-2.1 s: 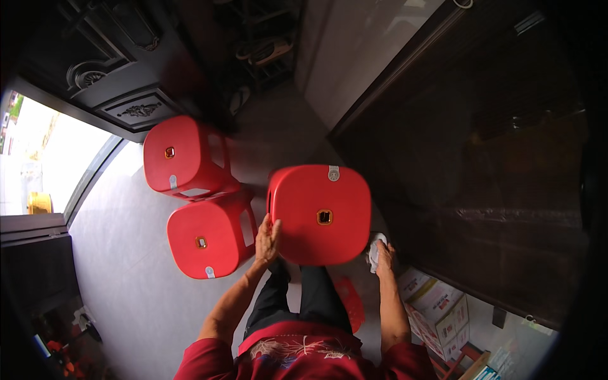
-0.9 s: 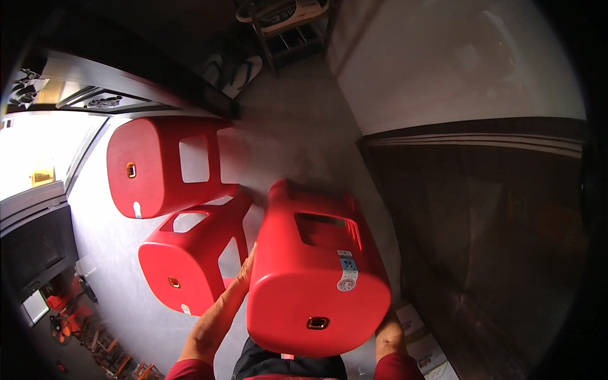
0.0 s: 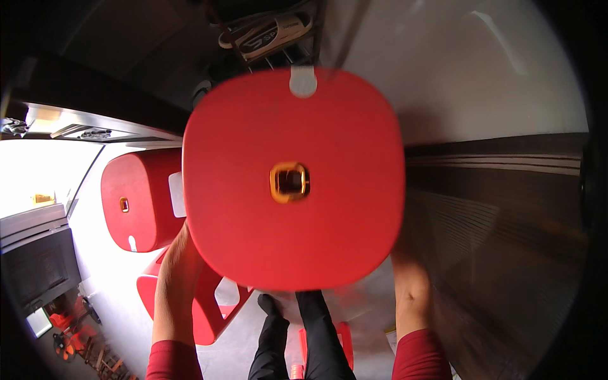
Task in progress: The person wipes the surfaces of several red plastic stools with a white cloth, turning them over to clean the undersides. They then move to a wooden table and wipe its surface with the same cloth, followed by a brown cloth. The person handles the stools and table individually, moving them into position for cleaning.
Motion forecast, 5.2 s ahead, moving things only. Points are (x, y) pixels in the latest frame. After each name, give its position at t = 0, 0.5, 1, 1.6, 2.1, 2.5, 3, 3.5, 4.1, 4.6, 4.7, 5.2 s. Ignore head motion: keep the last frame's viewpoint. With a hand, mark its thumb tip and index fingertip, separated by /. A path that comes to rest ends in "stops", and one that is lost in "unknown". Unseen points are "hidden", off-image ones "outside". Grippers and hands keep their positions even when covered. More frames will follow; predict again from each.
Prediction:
tall red plastic stool: (293, 180) (328, 151) (309, 161) stops
tall red plastic stool: (204, 302) (204, 302) (204, 302) (190, 294) (203, 288) (178, 329) (109, 367) (58, 309) (88, 223) (125, 209) (132, 209) (148, 200)
white cloth: hidden (391, 239) (240, 274) (187, 327) (205, 326) (223, 324) (166, 379) (111, 318) hidden hidden hidden (211, 288)
left hand: (206, 234)/(202, 217) (183, 190)/(208, 192) (165, 307)/(157, 312) (161, 305)/(178, 298) (167, 299)/(170, 285) (159, 335)/(161, 326) (106, 365)/(107, 346) (57, 285)/(65, 275) (77, 214)/(93, 212) (106, 204)/(121, 206) (111, 203)/(128, 205) (121, 199)/(132, 187)
right hand: (409, 206)/(398, 209) (394, 215)/(384, 221) (239, 279)/(245, 263) (194, 339)/(186, 333) (247, 291)/(254, 283) (228, 338)/(227, 342) outside (106, 332)/(110, 319) (144, 224)/(152, 214) (188, 204)/(186, 205) (193, 209)/(195, 207) (201, 292)/(206, 292)

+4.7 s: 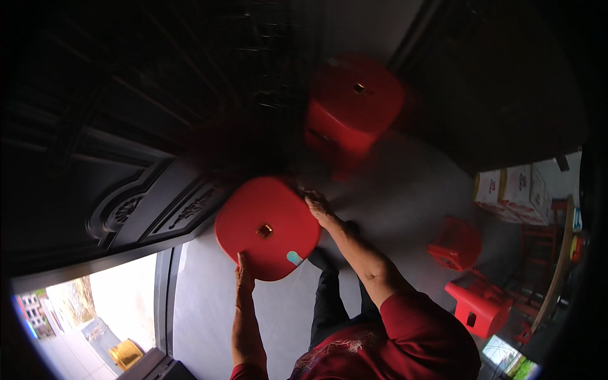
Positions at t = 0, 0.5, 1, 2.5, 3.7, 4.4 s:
tall red plastic stool: (267, 228) (267, 221) (277, 227) hidden (304, 235) (304, 235)
white cloth: hidden (354, 249) (391, 296) (485, 330) (487, 313) (497, 298)
left hand: (238, 253)/(248, 250) (240, 250)/(237, 241) (266, 242)/(263, 239) (491, 290)/(486, 284) (492, 298)/(490, 292) (494, 299)/(491, 293)
right hand: (304, 196)/(302, 198) (351, 258)/(353, 258) (390, 306)/(390, 303) (482, 334)/(482, 334) (482, 321)/(488, 314) (492, 305)/(498, 300)

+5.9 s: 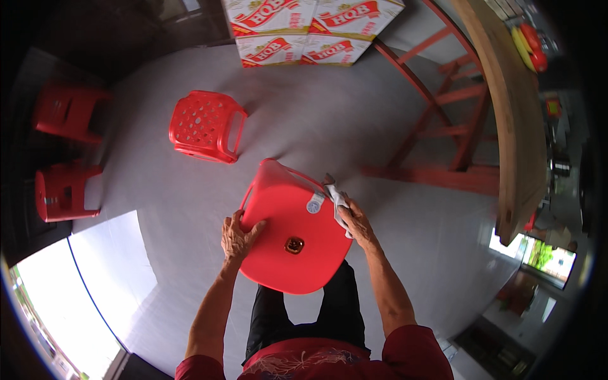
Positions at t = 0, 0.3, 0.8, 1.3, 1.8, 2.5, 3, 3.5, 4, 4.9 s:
tall red plastic stool: (293, 231) (289, 226) (282, 217) (286, 216) (291, 212) (293, 218) (288, 228) (294, 221) stops
white cloth: (337, 202) (274, 193) (259, 177) (278, 171) (322, 192) (331, 198) (283, 187) (245, 215) (247, 267) (260, 268)
left hand: (265, 225)/(242, 211) (268, 233)/(243, 215) (272, 247)/(244, 227) (271, 244)/(239, 227) (266, 241)/(233, 228) (260, 239)/(232, 227) (269, 233)/(243, 217) (218, 228)/(226, 216) (236, 263)/(244, 250) (241, 279)/(242, 256)
right hand: (340, 207)/(338, 197) (284, 191)/(272, 183) (263, 179)/(259, 177) (285, 174)/(282, 176) (327, 193)/(323, 201) (335, 203)/(328, 205) (302, 194)/(292, 188) (241, 237)/(244, 232) (241, 252)/(233, 238) (258, 319)/(240, 309)

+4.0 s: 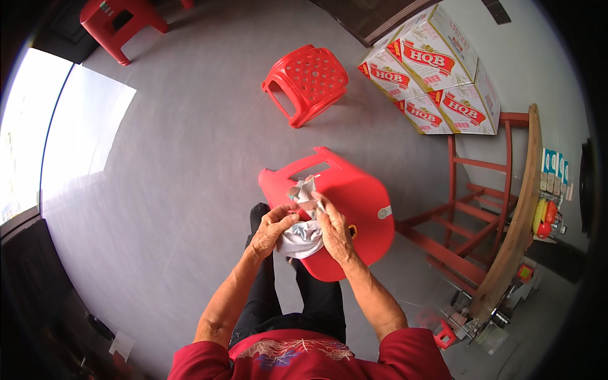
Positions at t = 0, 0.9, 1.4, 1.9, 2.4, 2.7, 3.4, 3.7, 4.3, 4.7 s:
tall red plastic stool: (340, 214) (340, 214) (331, 211) (329, 208) (328, 200) (323, 202) (325, 201) (327, 207) (331, 216) (333, 215)
white cloth: (303, 226) (345, 234) (305, 188) (322, 163) (268, 176) (292, 171) (258, 190) (271, 205) (289, 250) (313, 268)
left hand: (295, 215)/(300, 209) (323, 235)/(319, 213) (302, 201)/(304, 190) (332, 172)/(332, 165) (273, 186)/(276, 180) (290, 180)/(292, 172) (263, 190)/(264, 192) (277, 224)/(274, 214) (312, 262)/(299, 250) (305, 264)/(326, 246)
right hand: (320, 210)/(315, 192) (316, 282)/(315, 264) (353, 199)/(368, 184) (349, 204)/(368, 192) (354, 209)/(373, 194) (358, 209)/(376, 195) (358, 205)/(377, 191) (355, 201)/(374, 186) (352, 186)/(372, 174) (359, 181)/(379, 168)

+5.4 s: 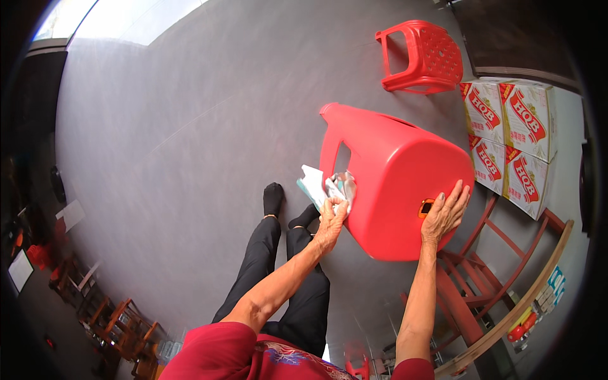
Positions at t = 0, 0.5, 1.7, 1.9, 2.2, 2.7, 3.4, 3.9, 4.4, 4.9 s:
tall red plastic stool: (394, 180) (393, 178) (410, 189) (410, 189) (410, 189) (412, 192) (413, 212) (412, 219) (412, 217) (409, 224)
white cloth: (328, 189) (324, 136) (368, 224) (390, 259) (429, 255) (435, 229) (373, 203) (372, 216) (345, 215) (321, 192)
left hand: (343, 204)/(341, 204) (342, 154)/(338, 146) (361, 252)/(372, 239) (378, 285)/(388, 280) (394, 238)/(402, 216) (376, 230)/(407, 216) (381, 239)/(410, 225) (383, 245)/(410, 234) (383, 246)/(411, 233) (378, 248)/(407, 234)
right hand: (442, 194)/(461, 182) (445, 200)/(464, 187) (401, 255)/(419, 245) (399, 280)/(397, 260) (416, 263)/(430, 259) (423, 237)/(425, 227) (372, 205)/(372, 195) (384, 219)/(385, 214) (340, 208)/(344, 208) (315, 193)/(323, 190)

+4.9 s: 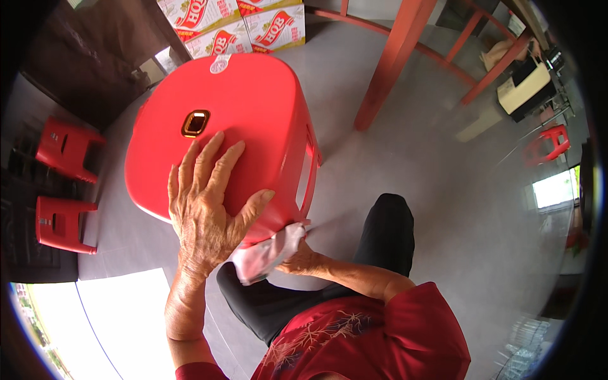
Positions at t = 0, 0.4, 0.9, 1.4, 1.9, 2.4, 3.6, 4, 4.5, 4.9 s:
tall red plastic stool: (224, 147) (233, 143) (243, 140) (246, 141) (256, 146) (191, 163) (219, 162) (217, 165) (226, 172) (239, 181)
white cloth: (268, 253) (298, 250) (306, 231) (311, 192) (306, 211) (221, 157) (300, 176) (304, 200) (342, 214) (365, 214)
left hand: (271, 195)/(236, 147) (268, 197)/(229, 148) (263, 196)/(222, 154) (261, 192)/(221, 153) (260, 192)/(222, 154) (218, 246)/(150, 150) (133, 158)/(147, 149) (135, 171)/(148, 162) (155, 180)/(168, 183) (157, 169)/(183, 187)
right hand: (270, 259)/(262, 250) (298, 261)/(297, 259) (297, 231)/(296, 230) (316, 174)/(313, 176) (299, 203)/(300, 197) (218, 218)/(205, 188) (298, 157)/(307, 137) (281, 197)/(307, 150) (324, 193)/(328, 165) (341, 152)/(334, 158)

